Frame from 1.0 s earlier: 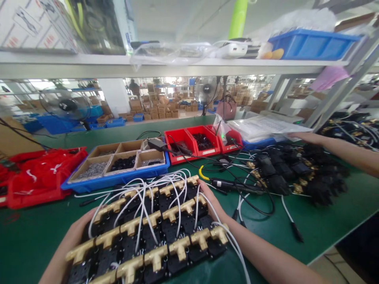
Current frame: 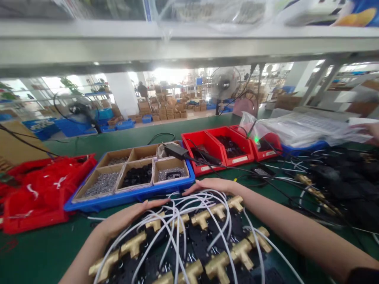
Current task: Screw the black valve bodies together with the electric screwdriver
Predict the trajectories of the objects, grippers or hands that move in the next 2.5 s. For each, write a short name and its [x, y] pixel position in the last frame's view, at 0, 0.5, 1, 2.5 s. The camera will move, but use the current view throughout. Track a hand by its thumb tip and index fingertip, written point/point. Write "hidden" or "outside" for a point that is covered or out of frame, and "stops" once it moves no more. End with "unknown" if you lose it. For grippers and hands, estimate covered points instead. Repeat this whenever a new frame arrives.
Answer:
batch of black valve bodies with brass fittings and white cables: [181, 248] [196, 259] [208, 265] [210, 262]
left hand: [149, 201]/[166, 202] [164, 227]/[179, 219] [173, 237]/[191, 227] [152, 234]/[165, 236]
right hand: [196, 180]/[186, 195] [206, 197]/[193, 212] [218, 208]/[204, 221] [224, 217]/[207, 226]

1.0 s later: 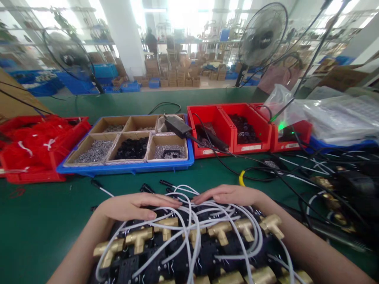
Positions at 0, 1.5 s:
left hand: [158, 219]/[179, 209] [140, 209]/[154, 209]
right hand: [212, 198]/[194, 204] [216, 209]/[196, 211]

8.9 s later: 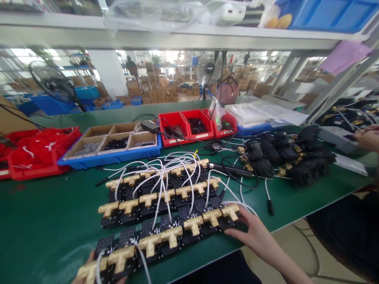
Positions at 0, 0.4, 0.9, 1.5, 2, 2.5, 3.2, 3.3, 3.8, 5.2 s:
batch of black valve bodies with brass fittings and white cables: [163, 213] [160, 209] [154, 197] stops
black electric screwdriver with yellow-taped cord: [234, 170] [234, 170] [234, 170] [234, 170] [234, 170] [225, 168] [220, 167] [224, 167] [282, 145] [326, 234]
right hand: [225, 227]/[222, 207] [230, 236]/[224, 210] [220, 186]/[227, 186] [213, 157]/[202, 158] [211, 133]/[201, 130] [223, 174]/[228, 171] [216, 170]/[216, 166] [218, 169]/[219, 165] [251, 148]/[247, 141] outside/[296, 205]

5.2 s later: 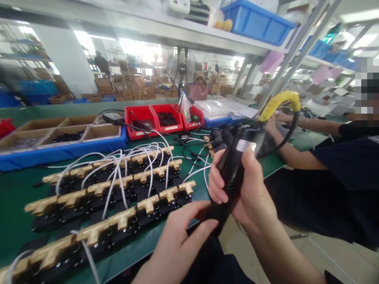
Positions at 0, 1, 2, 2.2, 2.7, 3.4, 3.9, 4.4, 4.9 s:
black electric screwdriver with yellow-taped cord: [232, 174] [227, 149] [219, 152] [217, 151] [219, 144] [231, 147] [221, 150] [221, 151] [218, 153]
left hand: [213, 217]/[217, 211] [188, 185]/[195, 187] [184, 186]/[192, 192] [185, 186]/[193, 190] [184, 186]/[193, 190] [183, 187]/[194, 190] [185, 187]/[194, 189] stops
right hand: [261, 141]/[220, 160] [255, 122]/[201, 149] [230, 140]/[197, 167] [217, 128]/[196, 159] [231, 125]/[190, 149] [225, 140]/[197, 152] [252, 202]/[196, 189] [201, 146]/[193, 136] [206, 145]/[191, 137]

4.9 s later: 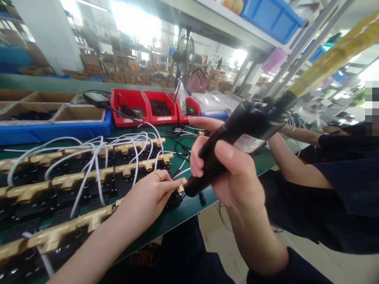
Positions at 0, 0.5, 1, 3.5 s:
black electric screwdriver with yellow-taped cord: [230, 148] [228, 147] [221, 143] [196, 150]
left hand: [172, 185]/[185, 185] [173, 185]/[184, 184] [172, 184]/[182, 187] [166, 186]/[168, 196]
right hand: [206, 137]/[186, 126] [242, 121]/[202, 143] [254, 116]/[198, 152] unknown

